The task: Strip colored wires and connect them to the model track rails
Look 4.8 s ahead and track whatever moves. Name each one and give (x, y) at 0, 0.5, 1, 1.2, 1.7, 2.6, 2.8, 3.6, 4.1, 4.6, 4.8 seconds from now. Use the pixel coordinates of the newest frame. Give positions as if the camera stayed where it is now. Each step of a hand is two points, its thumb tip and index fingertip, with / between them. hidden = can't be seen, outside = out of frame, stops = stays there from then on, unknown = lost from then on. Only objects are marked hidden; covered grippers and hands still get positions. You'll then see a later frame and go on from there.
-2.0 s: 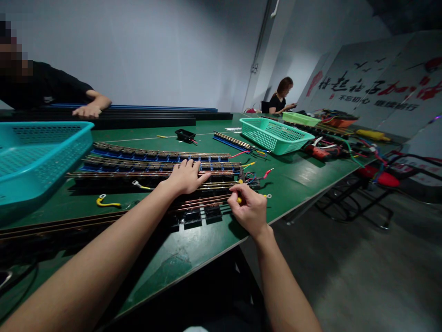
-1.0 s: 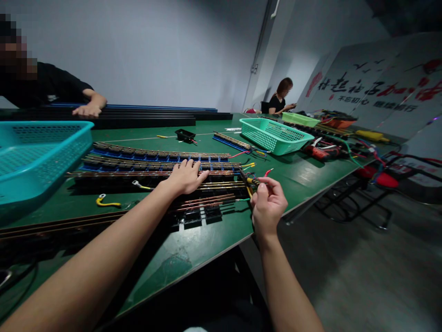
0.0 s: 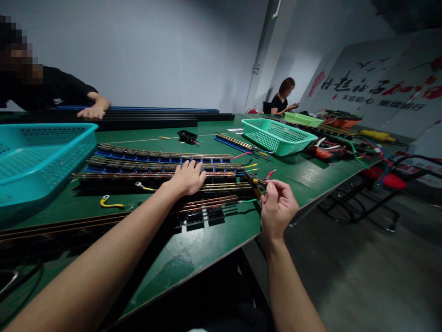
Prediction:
yellow and black pliers: (256, 185) (277, 190) (269, 189) (267, 192) (261, 190) (271, 189) (273, 189) (280, 189) (244, 157) (240, 157) (238, 157)
right hand: (272, 182)/(270, 184) (295, 186)/(291, 188) (278, 185)/(272, 186) (264, 190)/(260, 193) (252, 204)/(250, 207) (281, 186)/(280, 187) (287, 184)/(288, 187) (294, 183)/(291, 186) (251, 144)/(249, 147) unknown

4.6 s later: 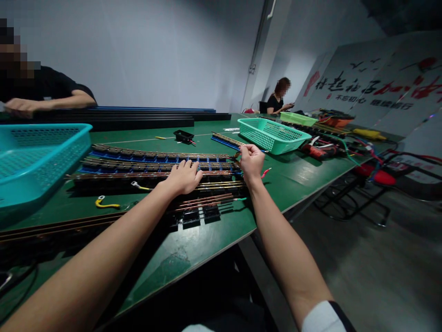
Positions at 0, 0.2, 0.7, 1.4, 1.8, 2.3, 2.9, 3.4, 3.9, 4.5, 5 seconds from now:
yellow and black pliers: (235, 156) (234, 156) (239, 158) hidden hidden hidden (236, 160) (243, 161) (252, 167) (243, 169) hidden

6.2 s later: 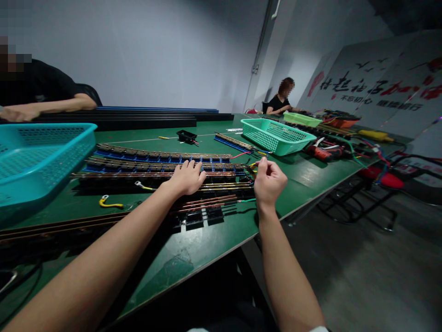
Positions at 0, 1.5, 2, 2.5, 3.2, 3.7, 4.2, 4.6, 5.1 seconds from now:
yellow and black pliers: (251, 172) (255, 185) (244, 184) (244, 184) (250, 184) (253, 186) (256, 185) (280, 192) (271, 188)
right hand: (265, 158)/(256, 165) (274, 180)/(263, 181) (238, 190)/(236, 200) (231, 198)/(236, 210) (248, 186)/(250, 187) (269, 177)/(270, 181) (274, 176)/(269, 181) (299, 190)/(293, 194) (277, 180)/(276, 189)

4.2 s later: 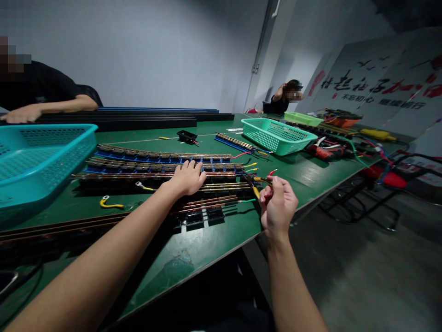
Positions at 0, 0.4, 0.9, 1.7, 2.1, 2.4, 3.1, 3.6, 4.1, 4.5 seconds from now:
yellow and black pliers: (256, 185) (281, 192) (272, 188) (261, 191) (271, 190) (273, 190) (280, 203) (271, 215) (260, 217) (254, 219)
right hand: (275, 176)/(270, 181) (301, 190)/(295, 194) (278, 180)/(277, 189) (251, 203)/(254, 211) (268, 185)/(270, 188) (285, 180)/(288, 185) (306, 202)/(301, 205) (294, 209)/(289, 213) (261, 225)/(265, 244) (243, 245)/(247, 260)

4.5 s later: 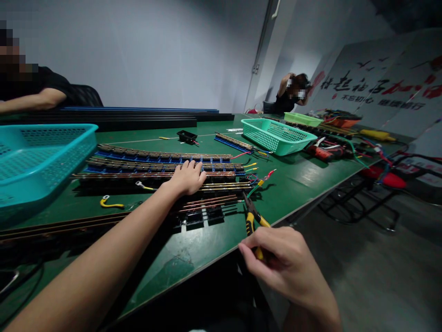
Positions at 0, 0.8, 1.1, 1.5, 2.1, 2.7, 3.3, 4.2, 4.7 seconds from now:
yellow and black pliers: (253, 219) (265, 212) (277, 216) (249, 158) (240, 158) hidden hidden (255, 165) (249, 166)
right hand: (242, 244)/(246, 259) (280, 207)/(279, 207) (301, 208)/(304, 210) (259, 142)/(259, 143) (246, 144)/(244, 145) (220, 157)/(225, 166) (217, 166)/(219, 171) (266, 151)/(265, 158) (257, 156)/(258, 157)

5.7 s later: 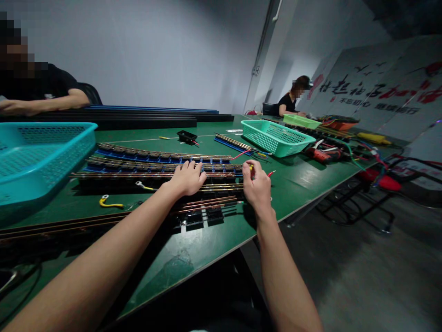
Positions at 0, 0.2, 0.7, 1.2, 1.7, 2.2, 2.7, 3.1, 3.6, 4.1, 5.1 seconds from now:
yellow and black pliers: (251, 169) (252, 170) (245, 171) (238, 176) (245, 173) (258, 170) (258, 167) (264, 174) (256, 182) (238, 186) (254, 179)
right hand: (246, 164)/(244, 164) (245, 164)/(243, 164) (234, 173)/(239, 164) (232, 174)/(231, 172) (238, 170)/(236, 168) (259, 161)/(254, 161) (248, 169)/(260, 154) (266, 176)/(270, 165) (257, 179)/(259, 172) (230, 191)/(227, 187) (254, 180)/(264, 171)

